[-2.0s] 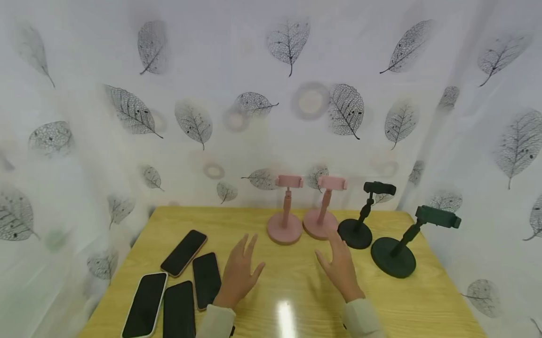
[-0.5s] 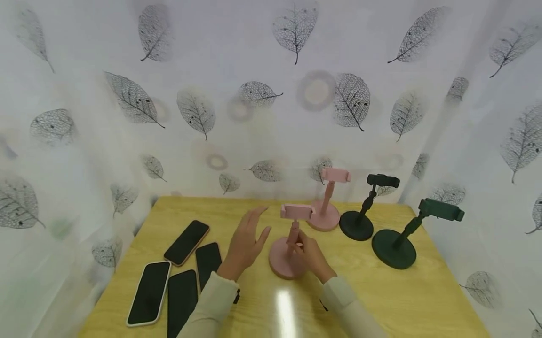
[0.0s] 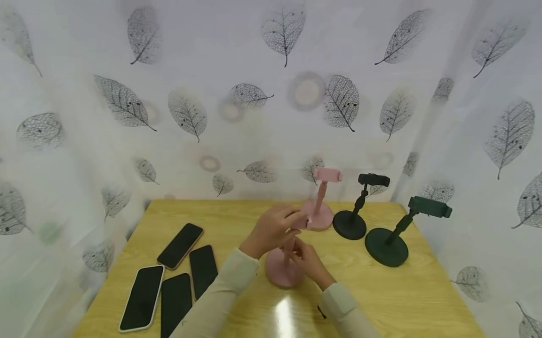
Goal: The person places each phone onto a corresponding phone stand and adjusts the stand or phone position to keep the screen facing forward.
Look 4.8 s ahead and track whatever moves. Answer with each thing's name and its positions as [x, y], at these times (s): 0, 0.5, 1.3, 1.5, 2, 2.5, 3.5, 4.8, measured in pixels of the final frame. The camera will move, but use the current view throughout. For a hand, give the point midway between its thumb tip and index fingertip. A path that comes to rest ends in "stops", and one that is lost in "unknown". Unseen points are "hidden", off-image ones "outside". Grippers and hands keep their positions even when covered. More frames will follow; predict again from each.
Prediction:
left hand: [304, 221] [304, 219] [303, 221] [303, 218] [302, 221] [242, 234] [216, 264] [209, 268]
right hand: [284, 246] [284, 246] [281, 248] [281, 246] [280, 246] [280, 248] [280, 249] [274, 252]

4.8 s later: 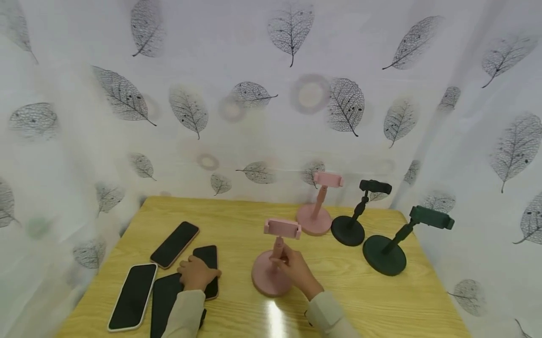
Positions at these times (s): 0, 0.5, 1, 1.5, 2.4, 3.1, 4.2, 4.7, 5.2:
phone in a pink case: [207, 269] [209, 269] [211, 267] [211, 265] [218, 260] [252, 245] [289, 231] stops
left hand: [204, 268] [206, 267] [207, 269] [209, 264] [219, 253] [259, 237] [290, 223] stops

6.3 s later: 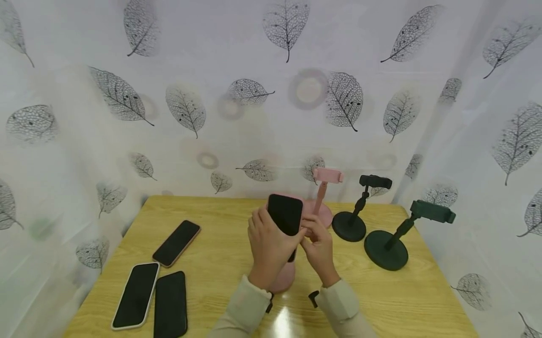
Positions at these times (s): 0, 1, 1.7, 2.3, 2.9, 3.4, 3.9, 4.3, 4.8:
pink phone stand: [285, 273] [283, 272] [275, 266] [275, 261] [275, 261] [275, 262] [275, 262] [273, 262] [258, 239]
phone in a pink case: [284, 225] [282, 225] [285, 228] [284, 225] [284, 225] [286, 227] [286, 227] [284, 227] [263, 204]
left hand: [288, 219] [289, 221] [281, 215] [274, 217] [273, 215] [268, 218] [277, 251] [276, 254] [261, 230]
right hand: [296, 229] [299, 233] [300, 232] [302, 227] [302, 226] [308, 227] [287, 270] [279, 288] [277, 262]

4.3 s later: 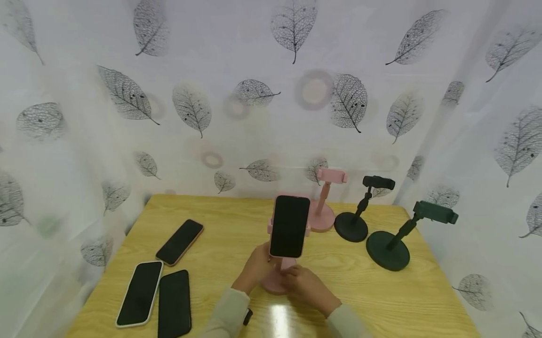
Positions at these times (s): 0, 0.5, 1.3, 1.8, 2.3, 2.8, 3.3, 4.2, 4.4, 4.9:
pink phone stand: [279, 261] [264, 238] [259, 199] stops
phone in a pink case: [290, 226] [269, 203] [262, 168] stops
dark green phone stand: [404, 230] [404, 230] [404, 230] [406, 229] [397, 237] [354, 252] [312, 260] [301, 261] stops
left hand: [280, 253] [265, 230] [260, 195] [260, 218] [277, 261] [282, 252] [315, 243] stops
right hand: [282, 287] [280, 261] [389, 232] [412, 222] [392, 232] [347, 248] [304, 256] [295, 257] [294, 255] [291, 251]

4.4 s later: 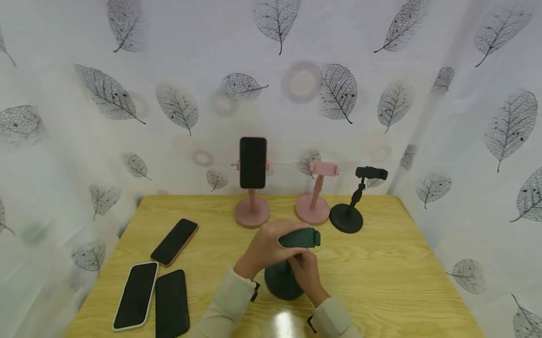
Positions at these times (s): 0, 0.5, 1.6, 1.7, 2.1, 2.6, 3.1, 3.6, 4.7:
black phone: [172, 303] [172, 303] [172, 303] [172, 303] [172, 303] [172, 303] [174, 295] [175, 294] [193, 273]
left hand: [308, 239] [305, 237] [304, 231] [301, 229] [257, 235] [181, 266] [183, 289] [180, 290] [192, 270]

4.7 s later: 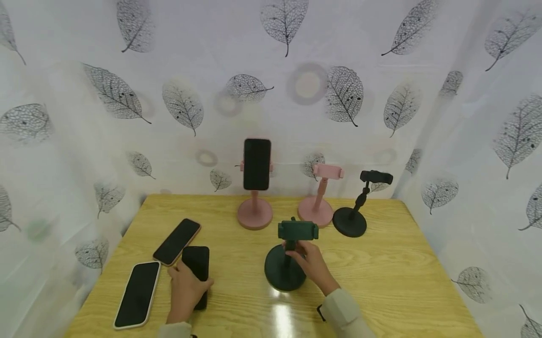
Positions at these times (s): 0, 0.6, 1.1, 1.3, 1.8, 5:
dark green phone stand: [290, 251] [286, 245] [281, 240] [280, 239] [279, 237] hidden
black phone: [196, 275] [199, 269] [202, 263] [204, 261] [237, 242] [283, 212]
left hand: [195, 270] [198, 261] [200, 259] [203, 257] [237, 238] [288, 209]
right hand: [285, 248] [280, 241] [277, 238] stops

